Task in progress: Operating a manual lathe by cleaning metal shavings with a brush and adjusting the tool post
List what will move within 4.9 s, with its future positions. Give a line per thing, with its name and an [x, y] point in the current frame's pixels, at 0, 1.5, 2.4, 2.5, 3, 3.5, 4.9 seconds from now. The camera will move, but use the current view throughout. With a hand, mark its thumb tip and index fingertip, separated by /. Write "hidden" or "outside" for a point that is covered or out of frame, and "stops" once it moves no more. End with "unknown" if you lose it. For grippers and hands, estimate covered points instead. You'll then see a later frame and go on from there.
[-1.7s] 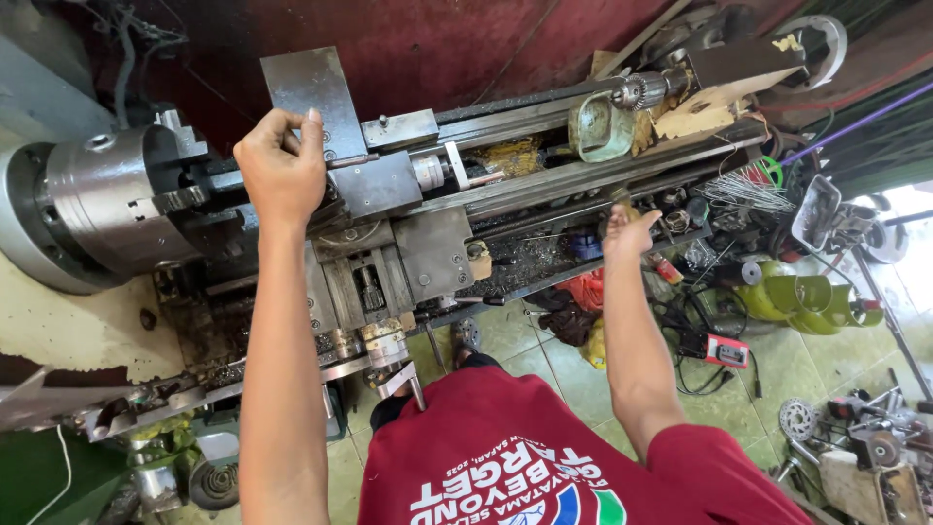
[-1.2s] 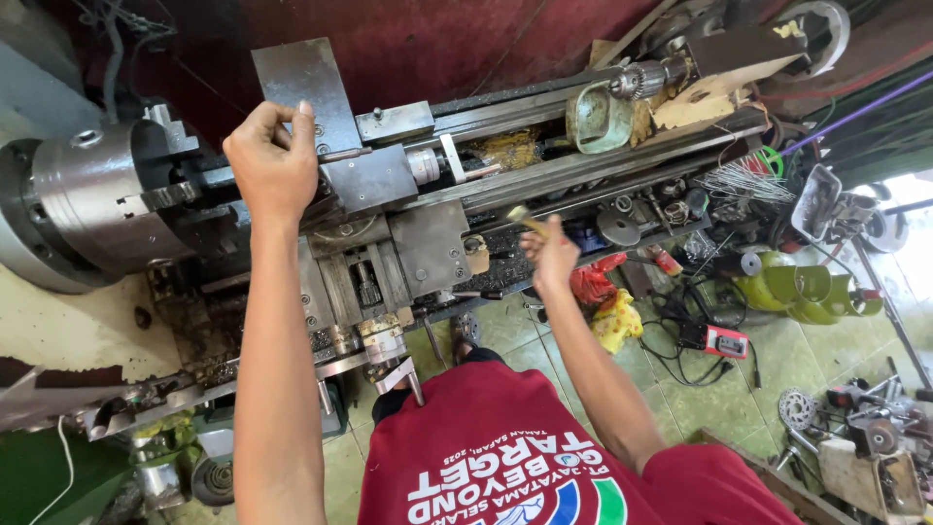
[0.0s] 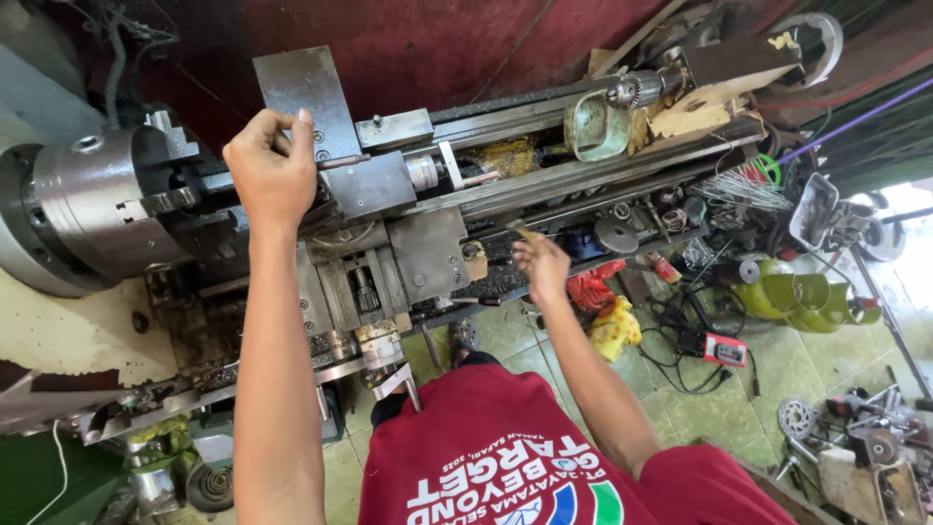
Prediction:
small red-handled brush: [528, 235] [560, 224] [554, 228] [536, 232] [551, 229] [592, 217] [592, 215]
right hand: [534, 234]/[527, 233] [565, 226]/[557, 224] [559, 232]/[553, 229] [540, 238]/[533, 233] [559, 234]/[549, 232] [596, 221]/[592, 217] [598, 218]/[594, 214]

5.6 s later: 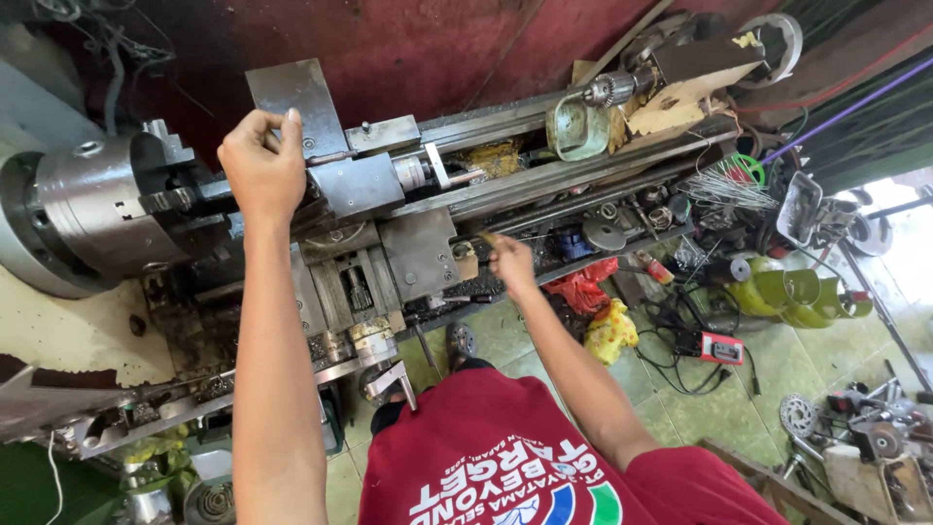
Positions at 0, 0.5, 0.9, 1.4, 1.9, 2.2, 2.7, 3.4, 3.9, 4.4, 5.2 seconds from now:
small red-handled brush: [490, 239] [582, 210] [489, 239] [595, 209] [509, 230] [482, 238] [591, 206] [533, 221] [494, 239] [566, 218] [592, 208]
right hand: [497, 241]/[492, 238] [586, 210]/[577, 210] [494, 240]/[487, 238] [601, 208]/[592, 207] [512, 230]/[504, 229] [485, 238]/[477, 237] [594, 208]/[586, 207] [532, 219]/[528, 221] [501, 251]/[498, 239] [568, 229]/[568, 217] [593, 213]/[592, 209]

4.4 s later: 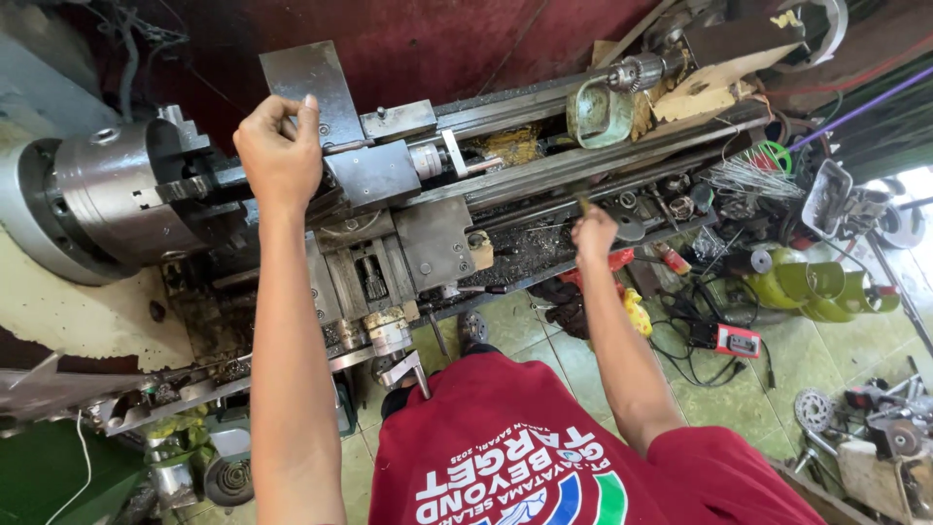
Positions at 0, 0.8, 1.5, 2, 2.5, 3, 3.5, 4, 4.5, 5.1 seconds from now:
small red-handled brush: [586, 207] [613, 197] [622, 198] [590, 202] [505, 231] [554, 216] [565, 213] [502, 231] [502, 231] [549, 218]
right hand: [588, 219]/[587, 206] [615, 202]/[613, 198] [625, 201]/[617, 201] [591, 225]/[585, 204] [514, 236]/[507, 228] [556, 222]/[548, 222] [567, 224]/[561, 211] [511, 234]/[504, 231] [510, 236]/[502, 232] [553, 221]/[546, 217]

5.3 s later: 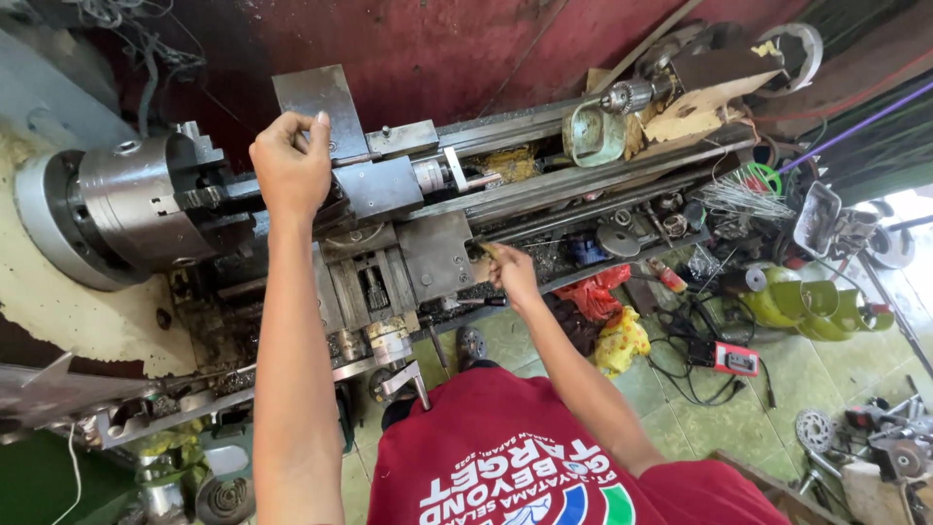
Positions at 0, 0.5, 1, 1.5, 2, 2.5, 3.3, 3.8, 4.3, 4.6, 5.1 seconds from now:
small red-handled brush: [488, 248] [511, 239] [572, 223] [501, 233] [506, 208] [501, 202] [499, 206] [495, 211] [502, 221] [508, 233] [501, 238]
right hand: [497, 250]/[488, 245] [518, 245]/[506, 239] [579, 233]/[577, 225] [505, 238]/[500, 228] [513, 206]/[509, 202] [505, 199]/[501, 199] [501, 211]/[496, 204] [497, 214]/[494, 209] [508, 221]/[504, 218] [512, 234]/[507, 229] [502, 237]/[499, 232]

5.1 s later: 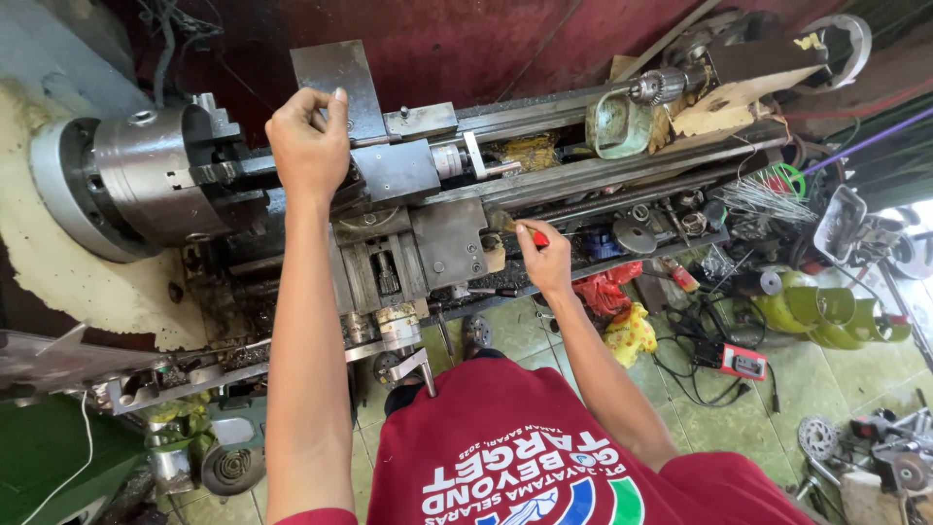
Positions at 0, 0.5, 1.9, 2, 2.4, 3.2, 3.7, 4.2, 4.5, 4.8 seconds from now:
small red-handled brush: [519, 229] [516, 222] [519, 235] [522, 237] [520, 233] [534, 220] [527, 218] [542, 212] [544, 214] [535, 218]
right hand: [520, 228]/[516, 223] [518, 228]/[513, 222] [520, 238]/[514, 234] [523, 236]/[519, 232] [525, 230]/[522, 227] [538, 218]/[533, 212] [531, 218]/[526, 212] [549, 213]/[546, 207] [544, 217]/[541, 211] [539, 221]/[533, 215]

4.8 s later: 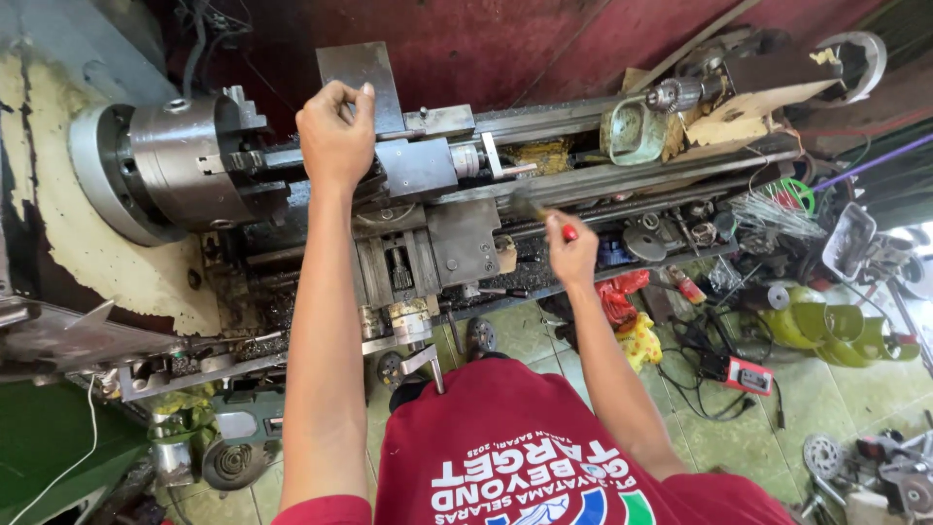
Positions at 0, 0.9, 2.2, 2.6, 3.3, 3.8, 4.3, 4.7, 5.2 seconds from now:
small red-handled brush: [547, 217] [534, 224] [551, 218] [516, 228] [537, 220] [531, 219] [535, 194] [525, 192] [531, 196]
right hand: [551, 220]/[545, 215] [533, 223]/[527, 219] [552, 225]/[544, 214] [515, 243]/[514, 227] [539, 227]/[535, 214] [529, 226]/[526, 216] [533, 201]/[527, 191] [526, 197]/[522, 189] [533, 205]/[529, 198]

